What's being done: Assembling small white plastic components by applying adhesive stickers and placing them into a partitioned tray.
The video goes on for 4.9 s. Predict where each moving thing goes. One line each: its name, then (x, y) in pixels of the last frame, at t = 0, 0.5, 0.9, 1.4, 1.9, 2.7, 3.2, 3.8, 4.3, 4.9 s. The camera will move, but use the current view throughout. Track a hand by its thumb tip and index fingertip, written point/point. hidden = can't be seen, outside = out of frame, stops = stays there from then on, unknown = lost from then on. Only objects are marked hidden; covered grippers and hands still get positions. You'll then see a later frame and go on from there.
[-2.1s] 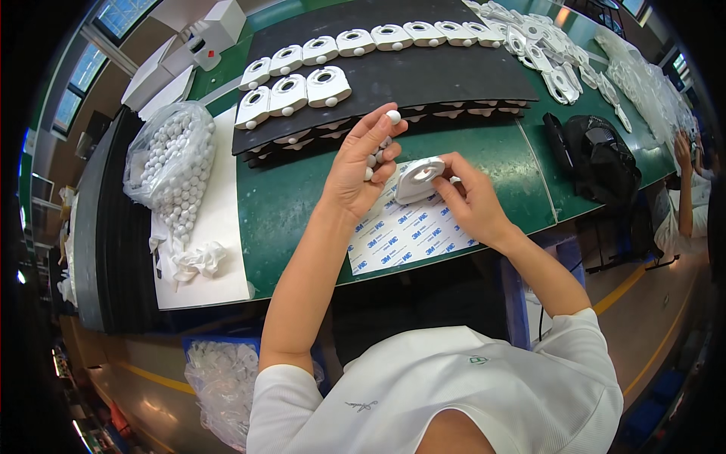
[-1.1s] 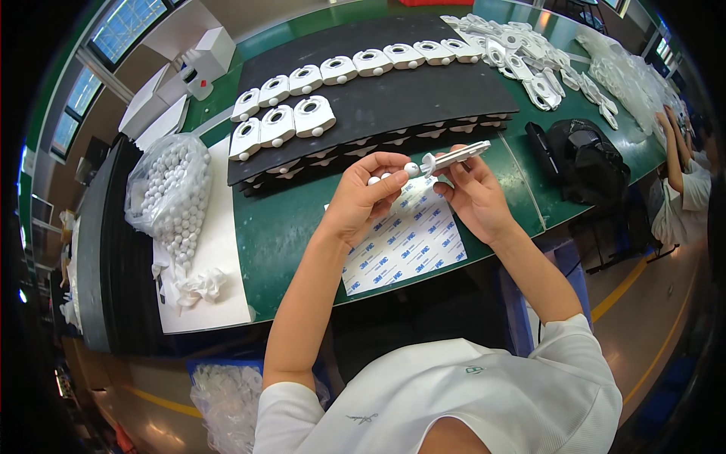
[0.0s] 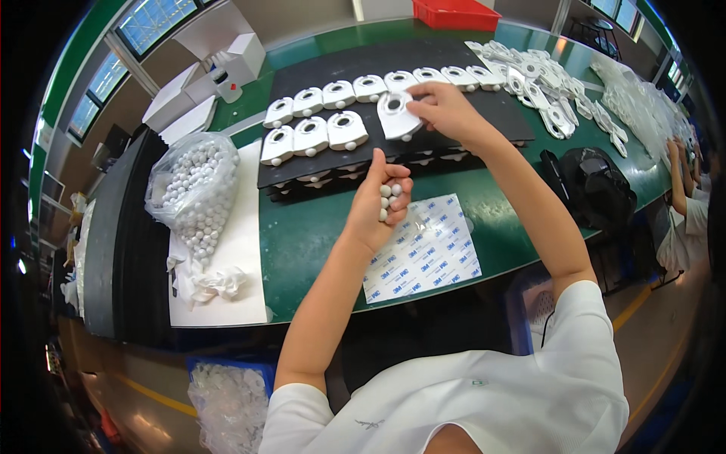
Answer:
white plastic bracket with round hole: hidden hidden (555, 124) (554, 122) (474, 184) (433, 215) (462, 198) (474, 212) (481, 175) (470, 178)
handful of small white balls: (388, 199) (393, 206) (393, 205) (393, 207) (385, 201) (384, 204) (390, 205) (401, 212) (405, 195) (404, 197)
left hand: (377, 152)/(404, 176) (405, 184)/(408, 168) (398, 163)/(414, 176) (407, 168)/(418, 162) (395, 163)/(400, 158) (397, 163)/(401, 153) (403, 166)/(409, 161) (426, 184)/(430, 170) (438, 196)/(433, 179) (444, 205)/(439, 186)
right hand: (410, 108)/(409, 99) (471, 88)/(467, 85) (549, 125)/(564, 115) (563, 131)/(567, 124) (492, 185)/(485, 177) (447, 217)/(444, 209) (458, 209)/(452, 196) (476, 222)/(489, 215) (477, 186)/(474, 171) (470, 188)/(465, 171)

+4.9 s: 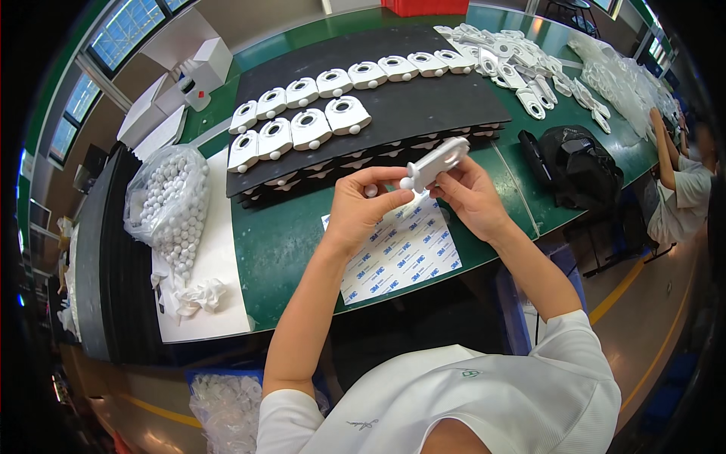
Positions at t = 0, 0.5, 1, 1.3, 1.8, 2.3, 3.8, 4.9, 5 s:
white plastic bracket with round hole: (436, 166) (406, 166) (386, 104) stops
white plastic bracket with round hole: hidden (534, 104) (534, 104) (534, 104) (530, 98) (503, 135) (418, 197) (448, 152) (440, 156)
handful of small white balls: (371, 191) (374, 197) (360, 200) (354, 207) (362, 206) (351, 202) (354, 204) hidden hidden
left hand: (413, 196)/(407, 176) (425, 219)/(408, 164) (362, 153)/(382, 155) (368, 177)/(375, 160) (364, 157)/(378, 165) (349, 153)/(367, 147) (366, 159)/(373, 150) (401, 182)/(399, 167) (401, 184)/(400, 169)
right hand: (441, 175)/(435, 158) (426, 174)/(407, 151) (395, 96)/(394, 93) (451, 76)/(452, 71) (528, 112)/(542, 102) (507, 147)/(508, 136) (424, 204)/(419, 191) (450, 160)/(444, 145) (444, 160)/(435, 145)

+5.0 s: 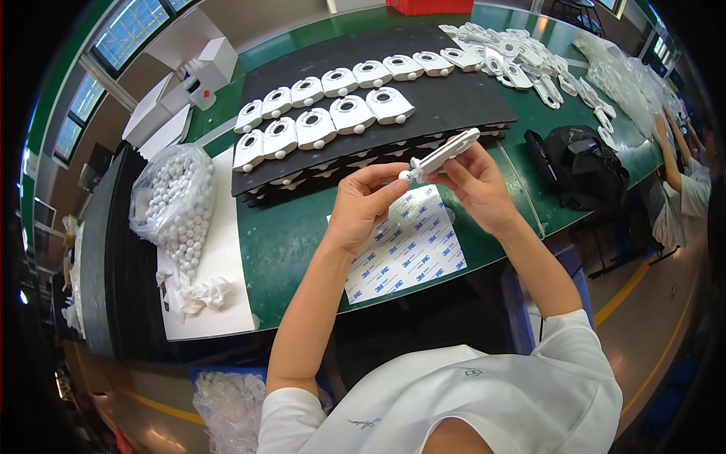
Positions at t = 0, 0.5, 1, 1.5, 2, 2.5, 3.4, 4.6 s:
white plastic bracket with round hole: (445, 155) (430, 158) (416, 138) (427, 99) stops
white plastic bracket with round hole: hidden hidden hidden (518, 76) (515, 75) (535, 83) (402, 207) (450, 176)
handful of small white balls: hidden hidden hidden (349, 200) (357, 203) (361, 199) (355, 199) (365, 208)
left hand: (406, 184)/(406, 168) (416, 191)/(407, 176) (407, 188)/(398, 156) (352, 164)/(358, 150) (372, 173)/(372, 152) (347, 153)/(373, 162) (356, 154)/(366, 149) (388, 176)/(387, 160)
right hand: (450, 160)/(441, 145) (440, 167)/(429, 147) (437, 140)/(423, 120) (440, 83)/(442, 85) (515, 81)/(524, 71) (527, 98)/(541, 83) (418, 207)/(413, 201) (451, 182)/(440, 170)

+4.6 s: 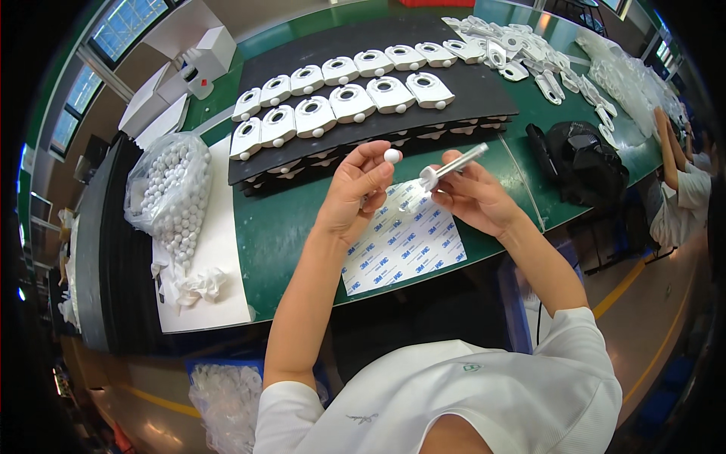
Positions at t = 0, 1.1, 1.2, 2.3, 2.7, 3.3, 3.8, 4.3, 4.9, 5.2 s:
white plastic bracket with round hole: (453, 167) (448, 145) (449, 145) (432, 149) (475, 73) (462, 85) stops
left hand: (389, 165)/(388, 149) (409, 174)/(406, 151) (410, 175)/(406, 152) (422, 195)/(406, 168) (367, 142)/(386, 147) (366, 146)/(384, 149) (369, 149)/(385, 150) (370, 148)/(385, 150) (369, 166)/(377, 147) (368, 174)/(370, 147)
right hand: (453, 173)/(442, 161) (453, 151)/(442, 139) (453, 152)/(442, 139) (443, 164)/(431, 137) (484, 66)/(482, 58) (476, 61)/(477, 53) (460, 62)/(461, 54) (449, 63)/(447, 54) (514, 70)/(511, 63) (522, 92)/(518, 88)

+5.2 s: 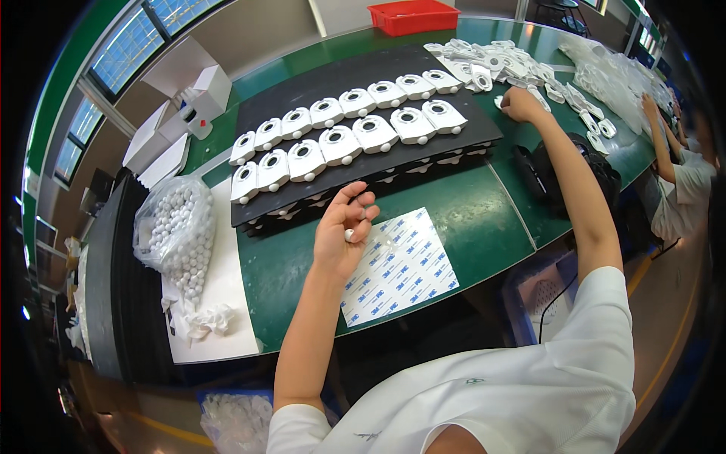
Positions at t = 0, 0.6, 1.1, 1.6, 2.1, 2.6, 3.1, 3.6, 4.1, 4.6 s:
white plastic bracket with round hole: (504, 103) (515, 116) (480, 188) (484, 208) (407, 228) (395, 238) (392, 247) (441, 198) (434, 229) (445, 195)
left hand: (360, 213)/(361, 186) (333, 184)/(360, 193) (338, 184)/(354, 183) (347, 186)/(355, 185) (354, 187)/(359, 172) (354, 188)/(359, 174) (355, 187)/(358, 174) (366, 194)/(369, 181) (386, 204)/(388, 192) (387, 201)/(392, 187)
right hand: (508, 111)/(504, 107) (520, 124)/(522, 107) (501, 188)/(495, 175) (493, 213)/(489, 189) (423, 230)/(417, 221) (413, 236)/(408, 229) (413, 238)/(405, 231) (442, 208)/(435, 198) (447, 234)/(454, 233) (441, 201)/(443, 188)

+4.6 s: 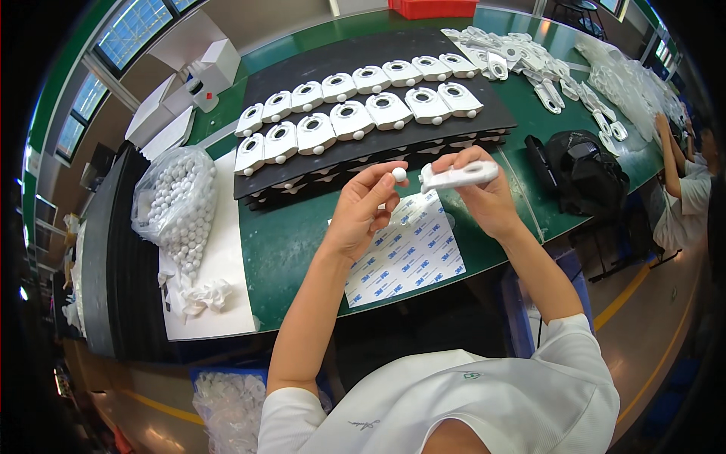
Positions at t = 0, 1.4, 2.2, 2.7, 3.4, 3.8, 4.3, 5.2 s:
white plastic bracket with round hole: (458, 176) (441, 171) (435, 165) (446, 159) (426, 174) (428, 174) (431, 177) (459, 157)
left hand: (398, 178)/(403, 165) (418, 210)/(410, 185) (430, 220)/(415, 181) (421, 206)/(408, 172) (423, 206)/(406, 187) (418, 196)/(408, 193) (400, 183)/(405, 195) (240, 141)/(268, 141)
right hand: (453, 182)/(456, 169) (443, 179)/(434, 165) (449, 173)/(431, 170) (461, 165)/(443, 163) (444, 182)/(430, 174) (446, 181)/(432, 173) (449, 184)/(431, 171) (478, 157)/(471, 127)

